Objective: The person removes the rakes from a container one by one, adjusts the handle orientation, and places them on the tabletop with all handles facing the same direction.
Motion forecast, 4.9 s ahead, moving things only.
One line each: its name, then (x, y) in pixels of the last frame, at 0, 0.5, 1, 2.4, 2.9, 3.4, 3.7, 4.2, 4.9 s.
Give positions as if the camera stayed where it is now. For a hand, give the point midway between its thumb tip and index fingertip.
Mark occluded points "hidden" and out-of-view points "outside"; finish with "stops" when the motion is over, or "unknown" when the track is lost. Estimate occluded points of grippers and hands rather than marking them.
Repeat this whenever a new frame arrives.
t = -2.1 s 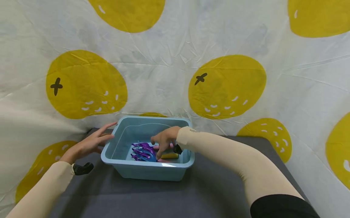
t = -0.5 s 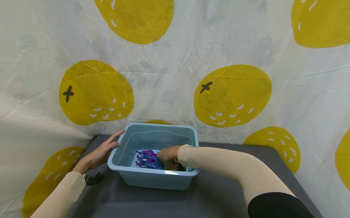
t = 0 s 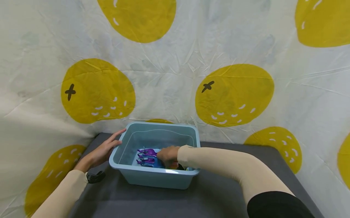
blue rake with yellow handle: (160, 163) (160, 163) (160, 159) (198, 121) (227, 133) (247, 150) (253, 156) (256, 162) (256, 164)
right hand: (168, 168) (166, 167) (168, 160) (203, 124) (231, 135) (251, 150) (258, 157) (261, 163) (261, 162)

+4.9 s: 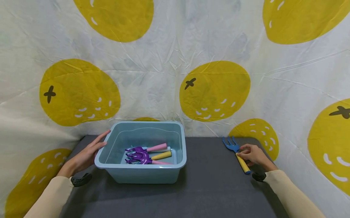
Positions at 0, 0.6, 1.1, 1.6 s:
right hand: (243, 153) (238, 141) (216, 125) (190, 118)

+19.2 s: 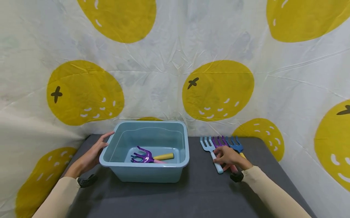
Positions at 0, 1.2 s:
right hand: (218, 159) (206, 124)

